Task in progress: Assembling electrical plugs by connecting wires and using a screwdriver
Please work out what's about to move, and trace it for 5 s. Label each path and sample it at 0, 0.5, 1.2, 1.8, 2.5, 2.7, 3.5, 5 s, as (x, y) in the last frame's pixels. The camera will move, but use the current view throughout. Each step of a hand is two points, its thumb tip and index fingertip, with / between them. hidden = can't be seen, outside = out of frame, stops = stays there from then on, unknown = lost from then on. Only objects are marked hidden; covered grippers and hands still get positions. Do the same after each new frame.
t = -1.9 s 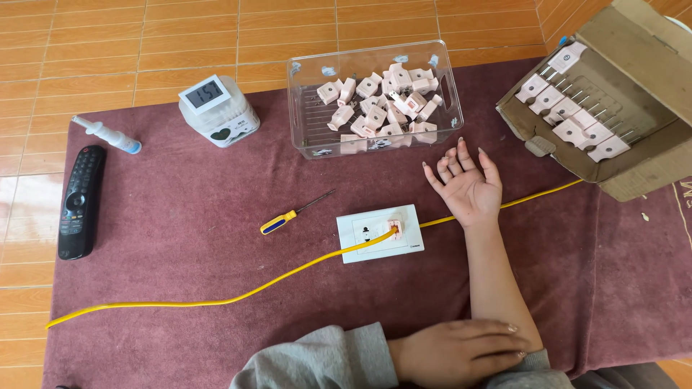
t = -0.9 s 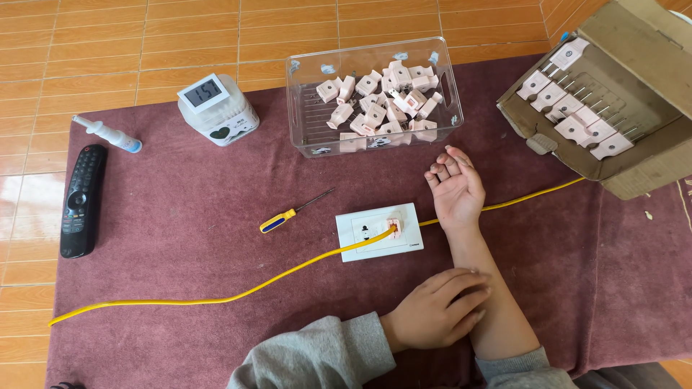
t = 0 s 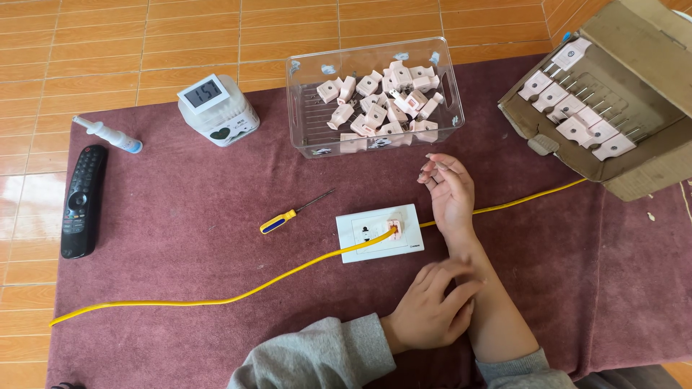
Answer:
left hand: (470, 301)/(481, 282) (470, 307)/(485, 272) (470, 305)/(477, 278) (474, 379)/(504, 369) (487, 371)/(506, 357) (479, 324)/(486, 282) (474, 318)/(487, 292) (473, 315)/(486, 288)
right hand: (441, 168)/(432, 156) (439, 168)/(430, 157) (444, 166)/(433, 155) (489, 156)/(480, 143) (483, 157)/(469, 144) (474, 159)/(459, 147) (433, 171)/(422, 160) (420, 179)/(411, 167)

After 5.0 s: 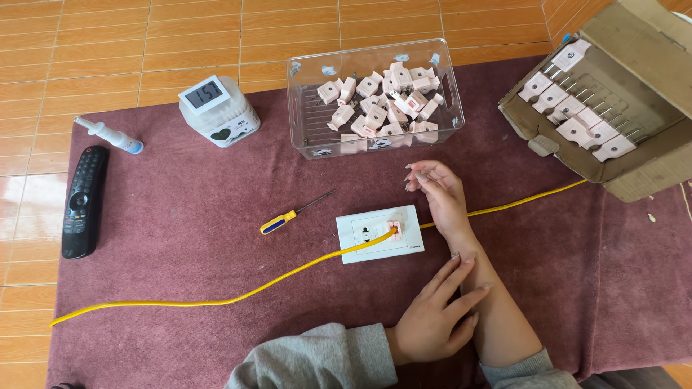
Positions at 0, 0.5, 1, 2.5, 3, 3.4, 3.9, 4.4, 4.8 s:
left hand: (473, 316)/(486, 289) (464, 306)/(471, 275) (463, 314)/(470, 273) (470, 321)/(482, 291) (472, 309)/(466, 260) (462, 304)/(470, 284) (475, 310)/(464, 263) (483, 331)/(478, 328) (471, 311)/(475, 279)
right hand: (421, 180)/(412, 168) (430, 175)/(420, 164) (433, 173)/(423, 162) (443, 169)/(432, 156) stops

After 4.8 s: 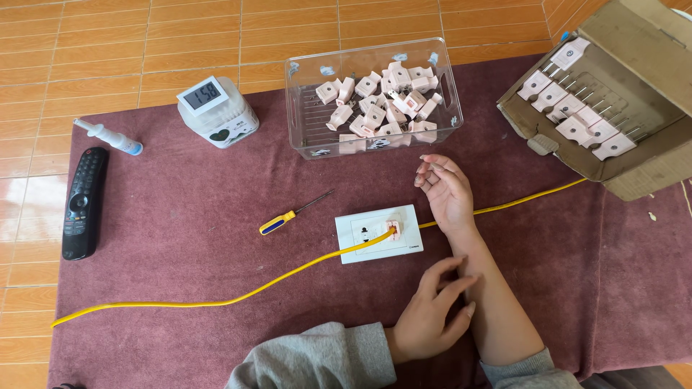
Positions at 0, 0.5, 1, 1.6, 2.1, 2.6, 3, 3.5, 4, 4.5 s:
left hand: (470, 310)/(474, 278) (481, 345)/(491, 326) (481, 335)/(492, 304) (472, 316)/(476, 300) (477, 332)/(483, 306) (480, 332)/(487, 300) (481, 338)/(491, 320) (482, 348)/(492, 321) (458, 313)/(457, 298) (375, 287)/(367, 269)
right hand: (437, 169)/(426, 157) (441, 168)/(430, 155) (441, 168)/(430, 155) (442, 168)/(430, 154) (443, 168)/(430, 155) (441, 168)/(430, 155) (443, 167)/(430, 155) (443, 167)/(431, 154) (406, 196)/(400, 181) (391, 266)/(374, 194)

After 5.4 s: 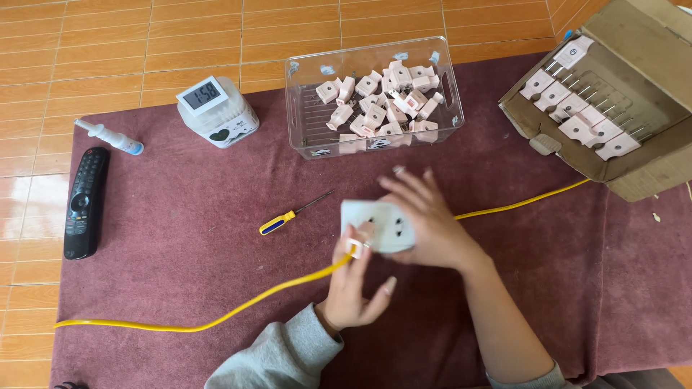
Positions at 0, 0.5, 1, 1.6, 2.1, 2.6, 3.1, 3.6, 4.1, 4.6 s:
white socket box: (379, 226) (482, 155) (480, 173) stops
pink plug casing: (358, 244) (356, 218) (365, 215) (404, 189) (406, 187) (386, 202) stops
long yellow cable: (216, 321) (204, 288) (211, 286) (222, 261) (225, 272) stops
yellow and blue screwdriver: (290, 215) (290, 215) (290, 215) (290, 215) (294, 214) (325, 229) (334, 226) stops
left hand: (388, 280)/(368, 244) (383, 257)/(362, 218) (387, 253)/(375, 215) (379, 264)/(386, 243) (294, 227)/(301, 204) (337, 237)/(325, 227) (334, 230)/(334, 221) (329, 225)/(332, 220) (336, 227)/(333, 207) (326, 224)/(332, 218)
right hand: (391, 259)/(379, 202) (453, 174)/(506, 158) (445, 181)/(503, 142) (414, 182)/(406, 181) (410, 185)/(399, 175) (392, 200)/(380, 184) (387, 207)/(381, 189) (382, 220)/(386, 195) stops

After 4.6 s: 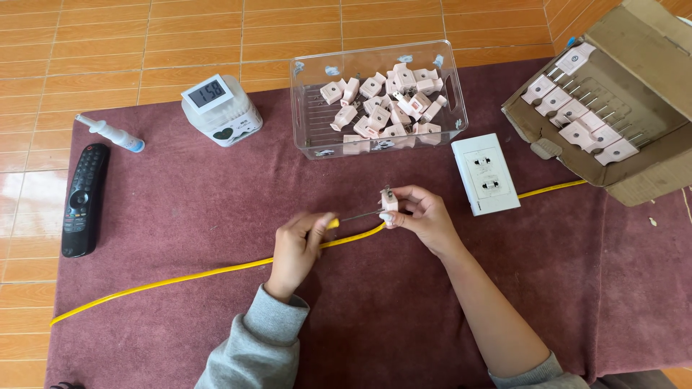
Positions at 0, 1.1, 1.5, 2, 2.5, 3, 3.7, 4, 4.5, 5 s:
left hand: (329, 222)/(335, 216) (329, 222)/(334, 217) (325, 214)/(333, 218) (321, 215)/(332, 225) (343, 228)/(338, 208) (337, 227)/(339, 213) (325, 220)/(335, 223) (327, 221)/(334, 222) (325, 218)/(334, 229) (344, 234)/(337, 229)

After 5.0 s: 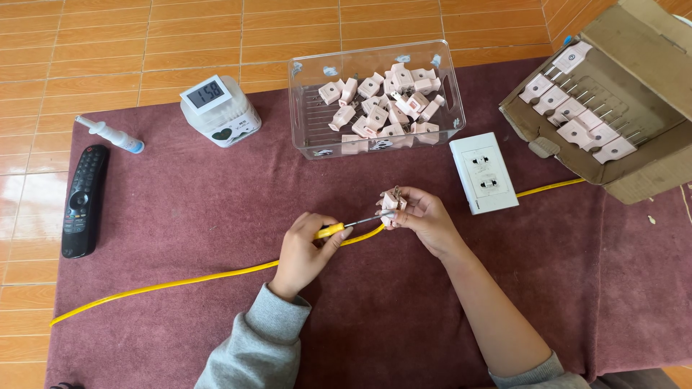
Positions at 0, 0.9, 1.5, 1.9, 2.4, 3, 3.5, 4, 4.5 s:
pink plug casing: (391, 206) (400, 200) (419, 192) (436, 183) (415, 179) stops
yellow and blue screwdriver: (344, 226) (368, 256) (374, 263) (368, 251) (369, 252) (369, 252) (354, 234) (342, 223) (345, 223)
left hand: (345, 233)/(337, 228) (368, 257)/(365, 250) (371, 264)/(368, 259) (366, 254)/(364, 246) (366, 253)/(364, 247) (366, 252)/(363, 245) (352, 237)/(350, 226) (339, 229)/(341, 220) (340, 230)/(350, 221)
right hand: (390, 214)/(389, 195) (395, 200)/(399, 183) (407, 191)/(411, 176) (423, 180)/(430, 168) (407, 187)/(420, 164) (396, 201)/(394, 198) (399, 196)/(402, 188) (399, 199)/(397, 195) (397, 203)/(397, 199)

